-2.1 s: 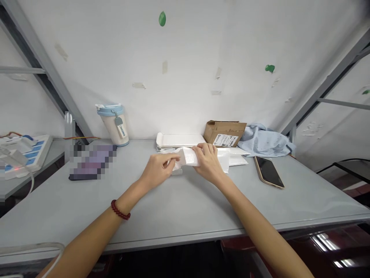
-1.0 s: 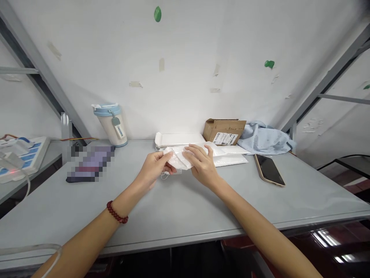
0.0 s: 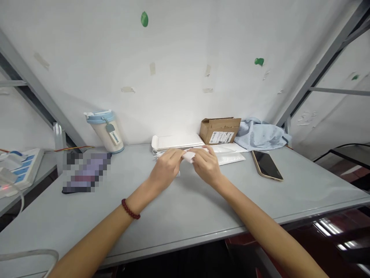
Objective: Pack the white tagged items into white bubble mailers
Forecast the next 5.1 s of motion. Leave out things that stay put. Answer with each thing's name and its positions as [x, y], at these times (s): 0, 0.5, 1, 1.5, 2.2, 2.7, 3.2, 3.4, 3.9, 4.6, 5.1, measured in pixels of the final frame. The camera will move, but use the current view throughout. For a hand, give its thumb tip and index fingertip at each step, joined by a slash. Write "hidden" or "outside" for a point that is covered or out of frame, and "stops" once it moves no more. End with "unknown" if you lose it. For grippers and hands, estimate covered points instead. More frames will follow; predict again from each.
white bubble mailer: hidden [247, 123] [236, 145] [236, 147] [227, 145] stops
white bubble mailer: [176, 141] [176, 141] [176, 141] [176, 141] [180, 139] [182, 132] [185, 143] [185, 146] [186, 147] [203, 165] [202, 161]
left hand: [181, 156]/[188, 155] [203, 137]/[202, 138] [201, 150]/[201, 144] unknown
right hand: [192, 155]/[187, 158] [214, 137]/[215, 128] [211, 144]/[212, 140] [211, 146]/[212, 146] [211, 146]/[211, 144] [205, 145]/[206, 133] [205, 149]/[196, 134] [207, 152]/[193, 137] [207, 152]/[192, 139] [188, 174]/[177, 150] [185, 167]/[180, 146]

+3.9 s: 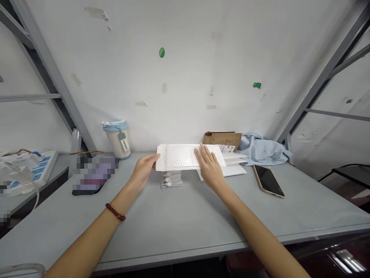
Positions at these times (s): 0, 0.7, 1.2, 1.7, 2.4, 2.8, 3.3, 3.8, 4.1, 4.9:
white bubble mailer: [190, 158] [206, 175] [205, 171] [200, 165] [211, 159] [211, 159] [211, 159] [209, 163] [203, 167] [197, 172]
left hand: [162, 154]/[164, 157] [182, 174]/[179, 179] [182, 173]/[178, 177] [167, 161]/[165, 165] [167, 169]/[166, 173] [167, 170]/[166, 173] [166, 168]/[164, 172] [157, 158]/[155, 162] [161, 161]/[156, 167] [172, 168]/[171, 173]
right hand: [209, 164]/[195, 150] [190, 184]/[181, 159] [187, 177]/[184, 156] [198, 167]/[196, 152] [206, 160]/[207, 147] [206, 160]/[208, 147] [206, 160]/[207, 148] [204, 163]/[203, 151] [201, 169]/[197, 155] [194, 173]/[188, 160]

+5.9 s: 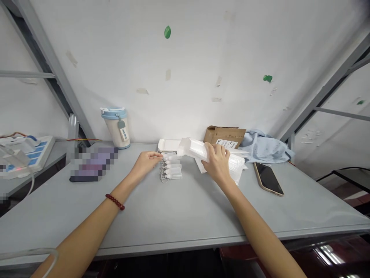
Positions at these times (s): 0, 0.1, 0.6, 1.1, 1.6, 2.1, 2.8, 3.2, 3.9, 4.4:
white bubble mailer: [213, 157] [213, 157] [214, 156] [214, 156] [214, 156] [211, 157] [201, 163] [200, 165] [213, 157] [212, 158]
left hand: [164, 157]/[164, 158] [165, 159]/[164, 160] [166, 161]/[165, 162] [166, 161]/[165, 162] [165, 158]/[166, 160] [163, 150]/[162, 151] [173, 160]/[173, 163] [174, 169]/[173, 178] [159, 159]/[160, 155] [158, 157]/[159, 158]
right hand: [206, 157]/[205, 145] [207, 156]/[206, 144] [207, 156]/[207, 144] [207, 156]/[207, 144] [208, 156]/[207, 144] [206, 157]/[205, 145] [197, 163]/[193, 151] [195, 167]/[188, 155] [207, 156]/[206, 144] [206, 158]/[204, 146]

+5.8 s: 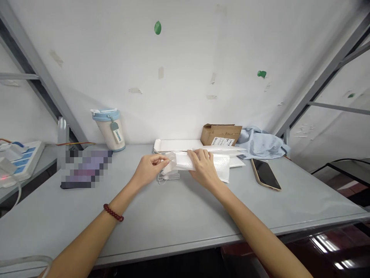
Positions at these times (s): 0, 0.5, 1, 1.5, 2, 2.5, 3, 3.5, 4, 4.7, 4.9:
white bubble mailer: [198, 164] [204, 152] [219, 168] [202, 159] [199, 165] [198, 167] [196, 164] [194, 164] [196, 165] [209, 163] [216, 168]
white tag with string loop: [174, 159] [151, 144] [159, 145] [163, 150] [171, 156] hidden hidden hidden hidden hidden hidden
left hand: [170, 161]/[170, 164] [143, 147]/[138, 150] [147, 148]/[141, 152] [150, 147]/[144, 154] [172, 162]/[174, 162] [172, 162]/[173, 173] [172, 156]/[180, 164] [167, 154]/[175, 157] [165, 154]/[167, 153] [180, 167]/[185, 161] [185, 171]/[188, 171]
right hand: [194, 165]/[188, 153] [202, 156]/[205, 141] [217, 176]/[225, 144] [194, 164]/[194, 150] [189, 169]/[187, 154] [188, 171]/[186, 155] [189, 168]/[187, 151] [191, 167]/[179, 152] [191, 168]/[180, 153] [196, 165]/[192, 169] [198, 165]/[196, 171]

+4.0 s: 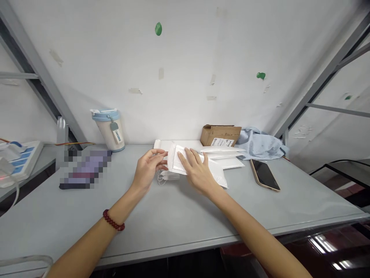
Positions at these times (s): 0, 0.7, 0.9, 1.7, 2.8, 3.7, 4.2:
white bubble mailer: [196, 166] [209, 164] [216, 168] [226, 186] [230, 180] stops
white bubble mailer: [178, 144] [178, 144] [178, 144] [178, 144] [178, 144] [182, 145] [166, 134]
left hand: [165, 155]/[166, 153] [180, 168]/[184, 162] [185, 172]/[188, 171] [207, 192]/[202, 193] [178, 150]/[180, 151] [173, 148]/[174, 153] [165, 136]/[164, 141]
right hand: [191, 168]/[179, 154] [195, 166]/[191, 170] [198, 166]/[196, 172] [204, 177]/[195, 176] [209, 171]/[203, 171] [209, 158]/[206, 150] [214, 158]/[209, 152]

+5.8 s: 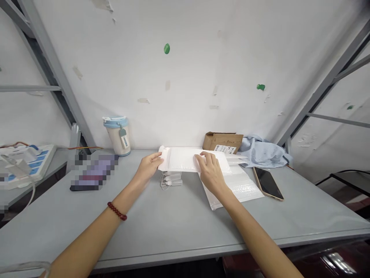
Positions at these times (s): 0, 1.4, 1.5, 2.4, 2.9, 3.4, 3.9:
white bubble mailer: [193, 160] [200, 170] [201, 168] [203, 167] [203, 167] [203, 167] [199, 171]
white tag with string loop: hidden hidden hidden [172, 165] [171, 165] [172, 161] [179, 170]
right hand: [208, 167]/[196, 157] [193, 180]/[188, 163] [193, 176]/[190, 160] [194, 174]/[192, 159] [194, 173]/[192, 159] [195, 174]/[193, 160] [190, 178]/[188, 165]

